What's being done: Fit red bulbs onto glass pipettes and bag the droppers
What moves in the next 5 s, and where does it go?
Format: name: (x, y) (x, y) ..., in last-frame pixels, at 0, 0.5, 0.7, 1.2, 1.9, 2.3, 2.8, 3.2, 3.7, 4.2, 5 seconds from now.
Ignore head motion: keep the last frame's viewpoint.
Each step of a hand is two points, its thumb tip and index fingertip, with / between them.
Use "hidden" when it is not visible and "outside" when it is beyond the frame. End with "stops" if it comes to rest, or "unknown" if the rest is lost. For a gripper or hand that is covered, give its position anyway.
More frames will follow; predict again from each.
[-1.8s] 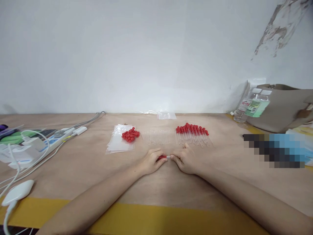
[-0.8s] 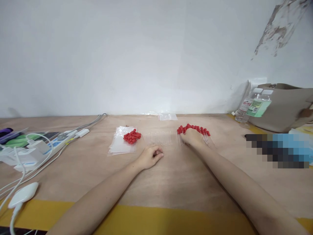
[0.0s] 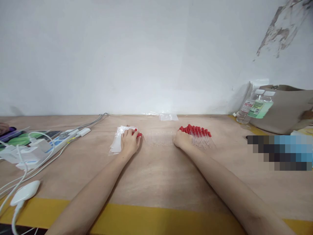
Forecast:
red rubber bulb: hidden hidden hidden (157, 149) (164, 151) (165, 151) (163, 157) (163, 157) (164, 154) (184, 124) (174, 132)
clear glass pipette: hidden hidden hidden (175, 139) (173, 152) (172, 154) (173, 156) (172, 157) (171, 154) (188, 130) hidden
left hand: (139, 136)/(139, 133) (140, 136)/(140, 135) (141, 135)/(141, 133) (162, 150)/(162, 150) (166, 153)/(168, 153) (166, 153)/(167, 153) (167, 158)/(168, 159) (168, 159)/(168, 160) (167, 156)/(168, 153) (161, 153)/(161, 146) (140, 137)/(138, 134)
right hand: (176, 137)/(178, 136) (178, 137)/(181, 136) (177, 137)/(180, 138) (176, 138)/(176, 139) (178, 155)/(177, 155) (177, 157)/(175, 157) (177, 155)/(176, 158) (174, 156)/(177, 162) (173, 153)/(173, 160) (188, 131)/(188, 133) (174, 137)/(176, 139)

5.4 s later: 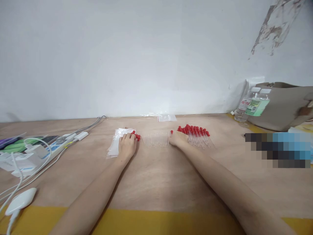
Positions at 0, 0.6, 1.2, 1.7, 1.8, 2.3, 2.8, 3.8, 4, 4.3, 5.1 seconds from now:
red rubber bulb: hidden (159, 149) (162, 151) (164, 157) (163, 158) (163, 159) (179, 127) hidden hidden hidden hidden
clear glass pipette: hidden (176, 142) (172, 153) (173, 157) (172, 157) (171, 158) (183, 133) hidden hidden hidden hidden
clear glass pipette: hidden hidden hidden hidden hidden hidden hidden hidden hidden (178, 143) (173, 151)
left hand: (136, 139)/(135, 140) (161, 150)/(162, 149) (165, 153)/(166, 153) (167, 158)/(168, 160) (168, 160)/(168, 160) (169, 160)/(169, 161) (140, 142)/(137, 139) (135, 139)/(135, 140) (136, 139)/(135, 140) (136, 140)/(137, 139) (164, 152)/(166, 151)
right hand: (171, 138)/(173, 138) (178, 143)/(176, 143) (177, 156)/(172, 154) (177, 157)/(175, 159) (176, 156)/(176, 160) (173, 157)/(176, 163) (182, 134)/(183, 139) (170, 138)/(171, 138) (171, 138)/(172, 139) (182, 145)/(182, 145) (180, 154)/(177, 155)

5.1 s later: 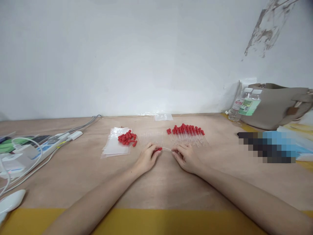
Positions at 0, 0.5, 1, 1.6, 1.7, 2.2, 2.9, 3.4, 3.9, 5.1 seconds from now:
red rubber bulb: (158, 149) (160, 153) (159, 157) (160, 157) (159, 155) (179, 125) hidden hidden hidden hidden
clear glass pipette: (169, 150) (168, 154) (169, 156) (167, 156) (167, 154) (183, 131) hidden hidden hidden hidden
red rubber bulb: hidden hidden hidden hidden hidden hidden hidden hidden (128, 129) (157, 150)
clear glass pipette: hidden hidden hidden hidden hidden hidden hidden hidden (176, 144) (167, 153)
left hand: (159, 151)/(161, 150) (161, 154)/(163, 155) (163, 158)/(163, 159) (164, 158)/(164, 159) (163, 157)/(164, 155) (159, 155)/(160, 148) (149, 144)/(148, 144) (129, 131)/(127, 130) (131, 131)/(130, 130) (160, 152)/(161, 151)
right hand: (175, 153)/(172, 153) (173, 156)/(172, 157) (173, 155)/(172, 157) (169, 155)/(171, 161) (170, 155)/(171, 160) (182, 130)/(184, 136) (166, 137)/(170, 141) (164, 137)/(166, 139) (180, 145)/(181, 148) (170, 155)/(170, 156)

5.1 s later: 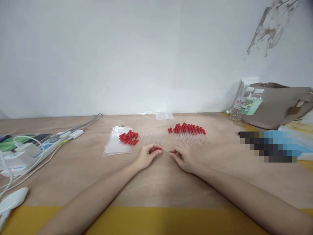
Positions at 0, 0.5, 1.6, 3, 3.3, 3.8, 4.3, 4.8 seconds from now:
red rubber bulb: (158, 149) (160, 155) (163, 149) hidden hidden hidden hidden hidden
red rubber bulb: hidden hidden hidden hidden hidden (160, 150) (159, 153) (159, 158)
clear glass pipette: hidden hidden hidden hidden (161, 134) (172, 149) (169, 154) (169, 158)
left hand: (161, 151)/(162, 150) (163, 157)/(164, 157) (160, 154)/(160, 148) (137, 141)/(134, 141) (136, 139)/(133, 140) (161, 152)/(162, 152) (162, 155)/(163, 156) (164, 160)/(165, 161)
right hand: (172, 154)/(171, 155) (173, 155)/(172, 157) (175, 152)/(175, 158) (163, 137)/(164, 138) (162, 136)/(164, 137) (177, 152)/(172, 149) (172, 158)/(168, 156) (173, 158)/(170, 160)

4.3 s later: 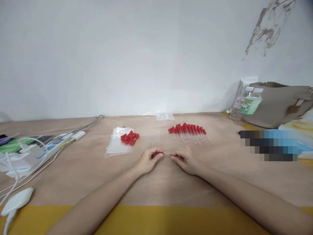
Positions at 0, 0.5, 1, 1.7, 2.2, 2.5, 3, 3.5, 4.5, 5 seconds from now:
red rubber bulb: (160, 153) (160, 158) (161, 161) (176, 128) hidden hidden hidden hidden hidden hidden
clear glass pipette: (170, 154) (170, 158) (169, 161) (180, 133) hidden hidden hidden hidden hidden hidden
red rubber bulb: hidden hidden hidden hidden hidden hidden hidden (154, 148) (159, 152) (159, 158)
clear glass pipette: hidden hidden hidden hidden hidden hidden (177, 140) (174, 144) (168, 153) (169, 157)
left hand: (163, 155)/(164, 156) (165, 160)/(166, 161) (166, 163)/(167, 162) (159, 155)/(159, 149) (159, 155)/(160, 153) (147, 141)/(146, 139) (139, 136)/(137, 133) (158, 150)/(152, 148) (161, 154)/(161, 154) (164, 159)/(165, 159)
right hand: (173, 158)/(169, 156) (174, 157)/(171, 160) (170, 159)/(171, 166) (178, 132)/(180, 136) (167, 135)/(170, 138) (167, 137)/(170, 140) (179, 142)/(182, 146) (178, 146)/(173, 143) (174, 155)/(168, 153) (174, 156)/(172, 158)

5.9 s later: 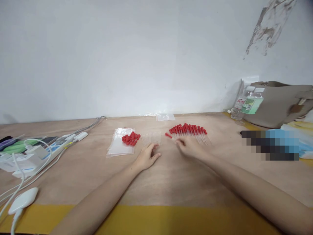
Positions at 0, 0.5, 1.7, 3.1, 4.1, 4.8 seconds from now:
red rubber bulb: hidden hidden hidden (161, 150) (161, 158) (168, 147)
clear glass pipette: hidden hidden (164, 132) (171, 153) (170, 158) (176, 150)
left hand: (160, 154)/(160, 146) (160, 154)/(161, 153) (138, 139)/(135, 141) (163, 152)/(165, 151) (165, 159)/(166, 159) (161, 157)/(162, 149)
right hand: (179, 141)/(178, 145) (185, 131)/(188, 134) (165, 134)/(166, 137) (176, 156)/(173, 156) (174, 158)/(173, 160) (177, 149)/(180, 155)

